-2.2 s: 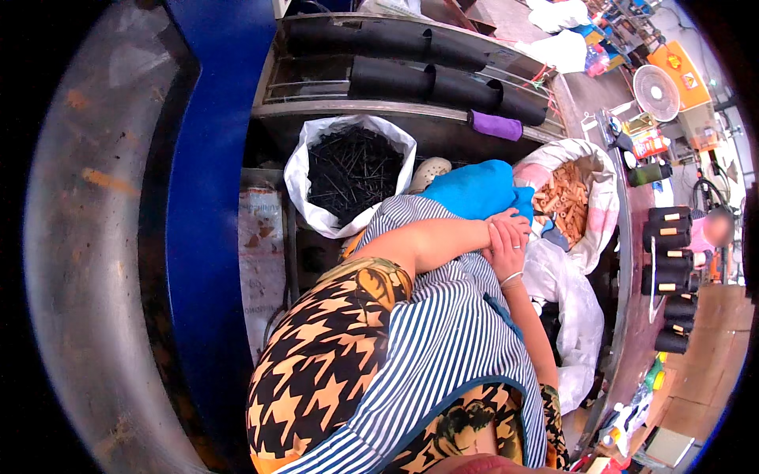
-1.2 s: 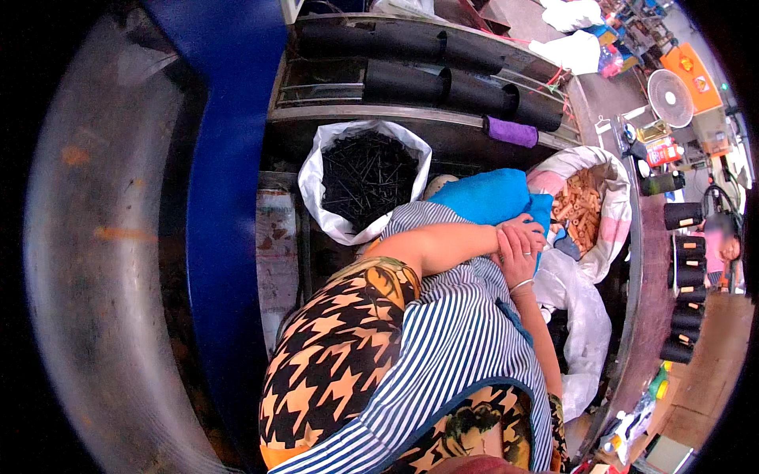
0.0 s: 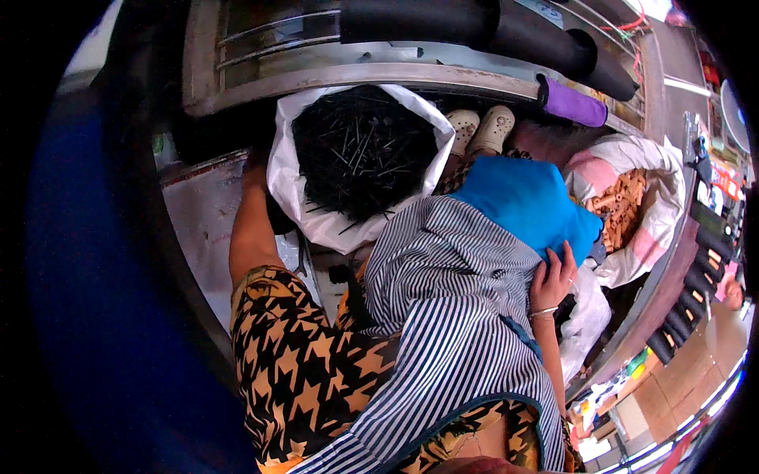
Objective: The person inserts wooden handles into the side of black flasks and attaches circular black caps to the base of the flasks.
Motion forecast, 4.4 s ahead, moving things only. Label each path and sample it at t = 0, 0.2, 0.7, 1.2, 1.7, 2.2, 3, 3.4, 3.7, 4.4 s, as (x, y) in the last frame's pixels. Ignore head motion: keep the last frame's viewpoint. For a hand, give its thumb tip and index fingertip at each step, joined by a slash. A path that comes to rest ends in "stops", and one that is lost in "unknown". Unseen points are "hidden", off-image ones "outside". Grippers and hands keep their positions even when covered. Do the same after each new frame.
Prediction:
black flask body: (277, 211) (272, 206) (235, 218) (376, 205) (458, 170) (251, 44) (233, 28) (219, 29) stops
left hand: (275, 160)/(271, 150) (277, 186)/(272, 178) (214, 255)/(222, 253) (277, 135)/(308, 122) (365, 76)/(393, 78) (174, 115)/(190, 98) (168, 60)/(150, 68) outside outside unknown
right hand: (546, 263)/(552, 252) (544, 258)/(550, 246) (531, 230)/(537, 219) (429, 280)/(417, 252) (490, 282)/(509, 238) (557, 240)/(569, 227) (558, 256)/(561, 249) (566, 265)/(570, 258) stops

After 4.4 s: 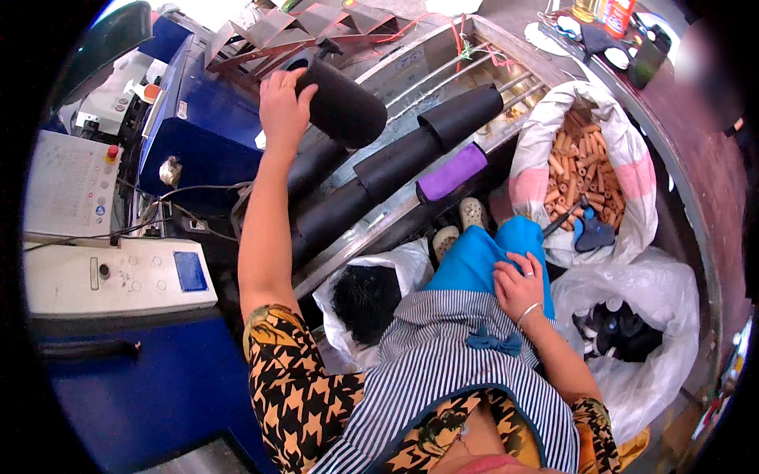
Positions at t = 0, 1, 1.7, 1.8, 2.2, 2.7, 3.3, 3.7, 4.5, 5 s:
black flask body: (342, 104) (370, 213) (432, 184) (486, 205) (477, 201) (470, 183) (499, 258) (510, 275) (540, 288) (546, 308)
blue and grey cloth: (592, 231) (591, 229) (511, 221) (490, 241) (476, 261) (523, 208) (543, 211) (599, 227) stops
wooden handle: hidden hidden hidden hidden hidden hidden hidden hidden (549, 290) (540, 314)
left hand: (312, 88)/(305, 71) (359, 181)/(336, 161) (402, 225)/(391, 207) (431, 260)/(416, 233) (418, 299)/(405, 286) (446, 297)/(443, 276) (427, 244)/(434, 236) (453, 270)/(457, 253) (498, 295)/(504, 274) (501, 317)/(504, 300)
right hand: (497, 281)/(497, 275) (569, 247)/(581, 238) (487, 277)/(500, 238) (422, 297)/(431, 253) (454, 305)/(452, 292) (523, 192)/(485, 174) (548, 221)/(543, 205) (579, 204)/(587, 201) (558, 302)/(563, 279) (544, 324)/(549, 301)

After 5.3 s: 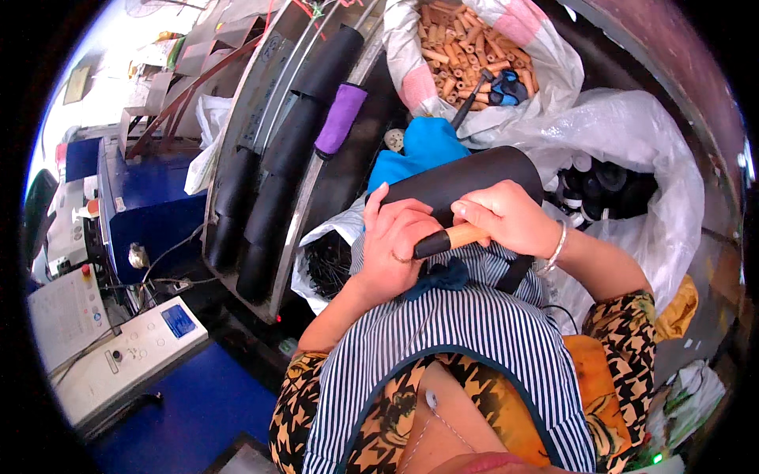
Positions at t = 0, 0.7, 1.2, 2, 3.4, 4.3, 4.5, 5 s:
black flask body: (463, 192) (444, 193) (453, 188) (363, 185) (413, 191) (380, 170) stops
wooden handle: (467, 235) (383, 175) (395, 172) (307, 186) (441, 265) (350, 214) stops
round black base cap: hidden hidden (605, 183) (492, 160) (491, 160) hidden hidden hidden
left hand: (437, 238)/(434, 224) (369, 205)/(357, 186) (376, 197)/(366, 180) (294, 217)/(287, 207) (376, 269)/(365, 255) (365, 222)/(370, 216) stops
right hand: (458, 209)/(463, 222) (574, 173)/(578, 174) (610, 184)/(607, 189) (485, 204)/(484, 178) (500, 139)/(471, 125) (574, 158)/(585, 149) (572, 160)/(592, 153) (575, 163)/(593, 160)

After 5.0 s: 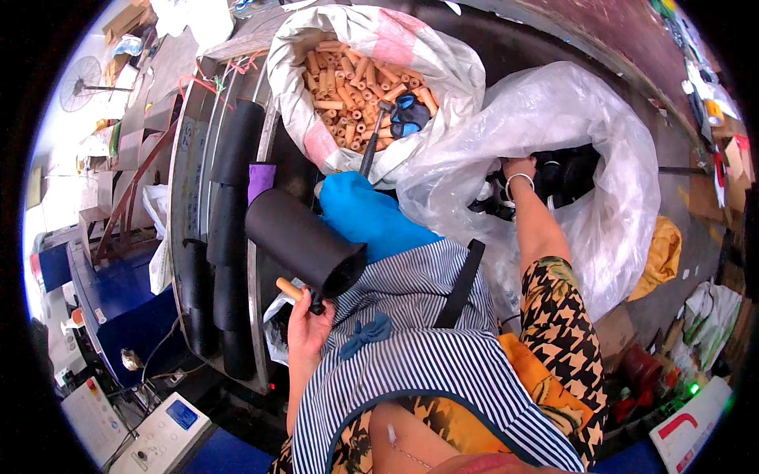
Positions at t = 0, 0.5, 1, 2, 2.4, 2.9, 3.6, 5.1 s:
black flask body: (304, 242) (305, 239) (301, 239) (263, 236) (261, 236) (262, 220) (254, 233) outside
wooden handle: (289, 289) (289, 287) (282, 285) (263, 294) (259, 296) (262, 286) (262, 290) outside
black and white flask lid: hidden (511, 161) (519, 177) (281, 254) (278, 257) (293, 247) (304, 233) hidden
left hand: (305, 293)/(307, 286) (306, 289)/(308, 283) (295, 289)/(301, 283) (274, 276)/(286, 267) (269, 279)/(280, 270) (279, 271)/(287, 264) (282, 267)/(286, 264) (344, 176)/(346, 169)
right hand: (505, 157)/(523, 147) (505, 165)/(520, 152) (512, 181)/(530, 177) (325, 260)/(264, 235) (322, 254)/(271, 267) (337, 247)/(278, 256) (314, 252)/(302, 185) outside

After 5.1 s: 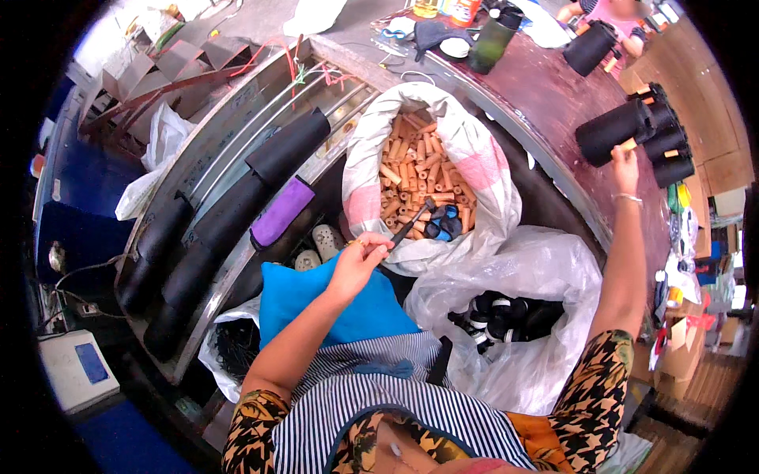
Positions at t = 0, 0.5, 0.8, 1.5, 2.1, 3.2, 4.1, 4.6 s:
black flask body: (613, 133) (656, 171) stops
wooden handle: (625, 146) (657, 155) stops
black and white flask lid: (644, 118) (612, 65) (612, 65) (612, 65) (612, 65) (612, 65) hidden hidden
left hand: (381, 249)/(384, 243) (384, 218)/(346, 198) (377, 220)/(351, 206) (363, 217)/(342, 206) (365, 227)/(349, 213) (360, 234)/(362, 213) (355, 242)/(360, 223) (361, 281)/(360, 278)
right hand: (613, 143)/(615, 144) (414, 137)/(421, 128) (410, 140)/(415, 132) (391, 176)/(394, 175) (403, 144)/(410, 128) (418, 157)/(423, 139) (463, 208)/(466, 203) (478, 318)/(484, 292)

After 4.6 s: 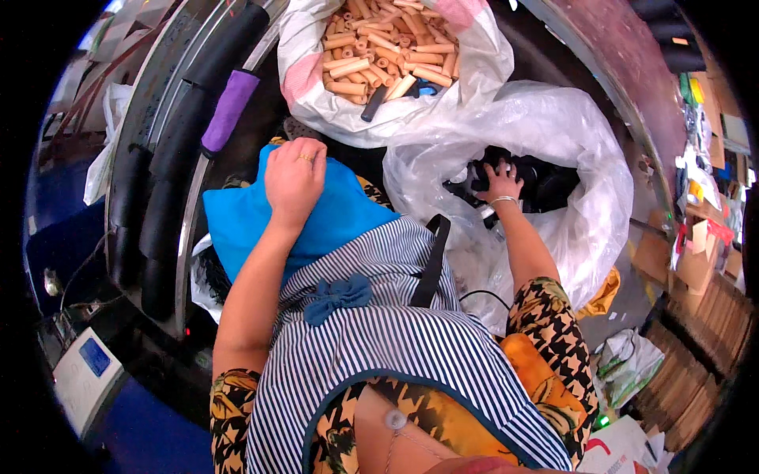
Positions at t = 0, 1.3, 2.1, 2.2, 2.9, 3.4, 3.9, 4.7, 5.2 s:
bunch of black and white lids: hidden (503, 182) (481, 172) (473, 126) (365, 12) stops
bunch of black and white lids: hidden hidden hidden hidden hidden (494, 177) (348, 15) (362, 20) (362, 20)
left hand: (322, 150)/(319, 147) (331, 143)/(328, 143) (336, 139)/(333, 139) (336, 140)/(332, 139) (326, 144)/(324, 144) (336, 140)/(335, 139) stops
right hand: (483, 195)/(488, 164) (509, 167)/(509, 170) (501, 164)/(502, 173) (495, 121)/(493, 130) (487, 138)/(484, 143) (502, 167)/(496, 170) (469, 39)/(447, 43) (444, 185)/(467, 163) (489, 201)/(489, 175)

